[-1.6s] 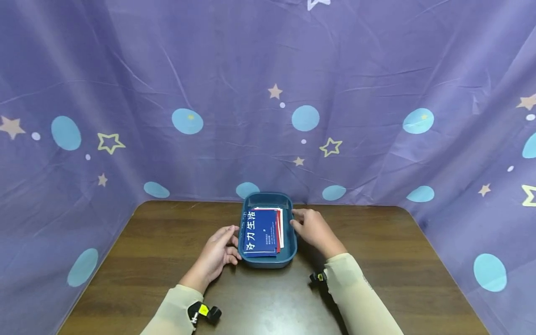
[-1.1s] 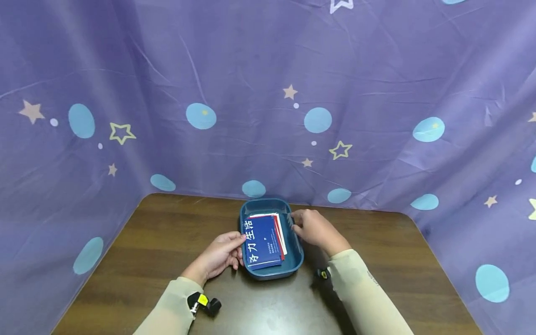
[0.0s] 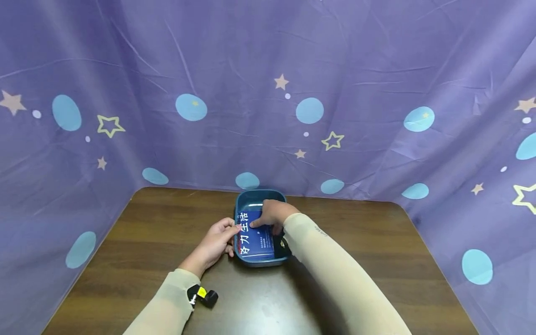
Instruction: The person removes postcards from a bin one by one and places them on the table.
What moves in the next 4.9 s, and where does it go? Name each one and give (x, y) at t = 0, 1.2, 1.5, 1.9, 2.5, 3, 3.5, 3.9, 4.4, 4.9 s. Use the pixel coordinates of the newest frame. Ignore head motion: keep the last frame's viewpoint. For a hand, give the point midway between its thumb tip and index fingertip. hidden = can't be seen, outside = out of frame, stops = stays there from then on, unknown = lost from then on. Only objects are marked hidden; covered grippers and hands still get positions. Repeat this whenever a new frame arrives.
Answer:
blue postcard reading 努力生活: (255, 233) (258, 227) (265, 218) (293, 208) (316, 219) (310, 224) stops
right hand: (252, 220) (256, 209) (266, 201) (295, 199) (316, 209) (313, 218) (313, 216) (303, 206) (256, 207) (252, 221)

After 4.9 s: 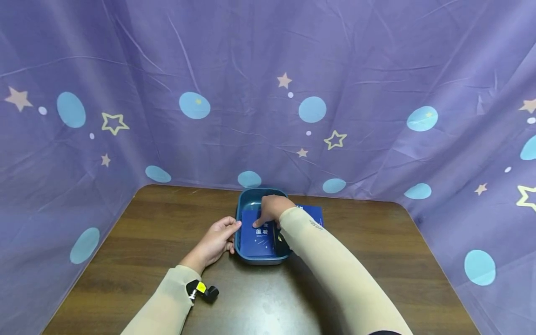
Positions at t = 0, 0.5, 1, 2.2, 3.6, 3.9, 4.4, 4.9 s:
blue postcard reading 一生温暖: (258, 233) (259, 232) (267, 225) (318, 217) (319, 223) stops
right hand: (254, 220) (256, 217) (260, 203) (319, 206) (311, 205) (298, 202) (267, 204) (254, 215)

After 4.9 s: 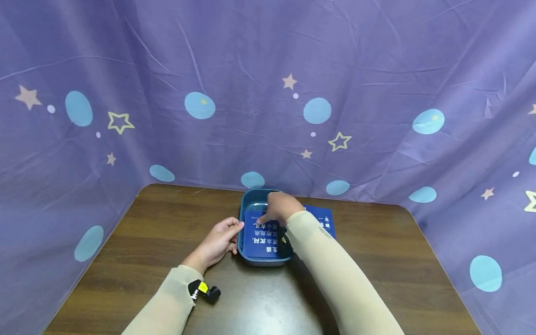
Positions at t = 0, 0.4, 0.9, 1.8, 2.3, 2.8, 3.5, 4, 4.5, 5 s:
blue postcard with several lines of white text: (260, 234) (263, 234) (272, 229) (327, 220) (325, 225) stops
right hand: (257, 216) (259, 222) (267, 206) (329, 207) (329, 215) (328, 216) (301, 203) (260, 203) (253, 217) (255, 216)

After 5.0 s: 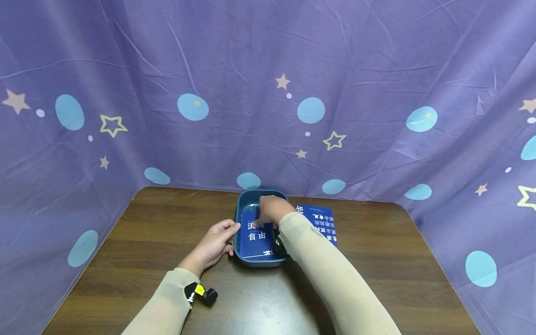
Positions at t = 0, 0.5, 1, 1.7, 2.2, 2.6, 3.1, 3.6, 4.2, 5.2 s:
blue postcard reading 浪漫自由: (257, 232) (262, 223) (294, 207) (329, 222) (324, 225) stops
right hand: (252, 217) (256, 203) (295, 196) (330, 211) (328, 218) (326, 211) (301, 200) (261, 206) (254, 218) (255, 205)

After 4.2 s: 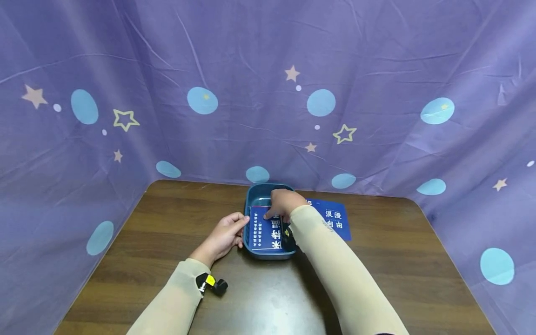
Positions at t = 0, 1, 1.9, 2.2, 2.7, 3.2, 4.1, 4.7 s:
blue postcard reading 保持温柔: (266, 228) (272, 220) (317, 201) (336, 206) (342, 215) (339, 220) stops
right hand: (263, 212) (264, 200) (316, 184) (336, 190) (342, 201) (341, 208) (313, 189) (263, 199)

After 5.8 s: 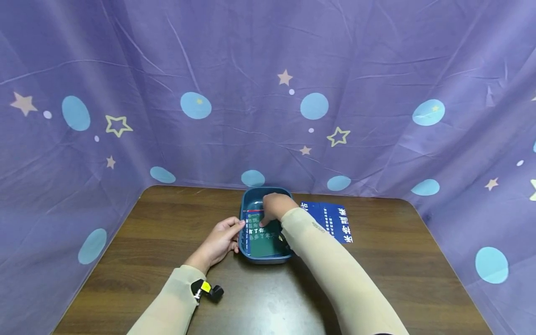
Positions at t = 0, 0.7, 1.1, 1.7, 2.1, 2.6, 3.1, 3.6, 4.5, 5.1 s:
green postcard with white text: (265, 234) (275, 224) (287, 213) (314, 208) (338, 212) (343, 220) stops
right hand: (257, 218) (261, 201) (280, 192) (309, 188) (336, 195) (343, 207) (342, 212) (320, 194) (256, 208) (256, 214)

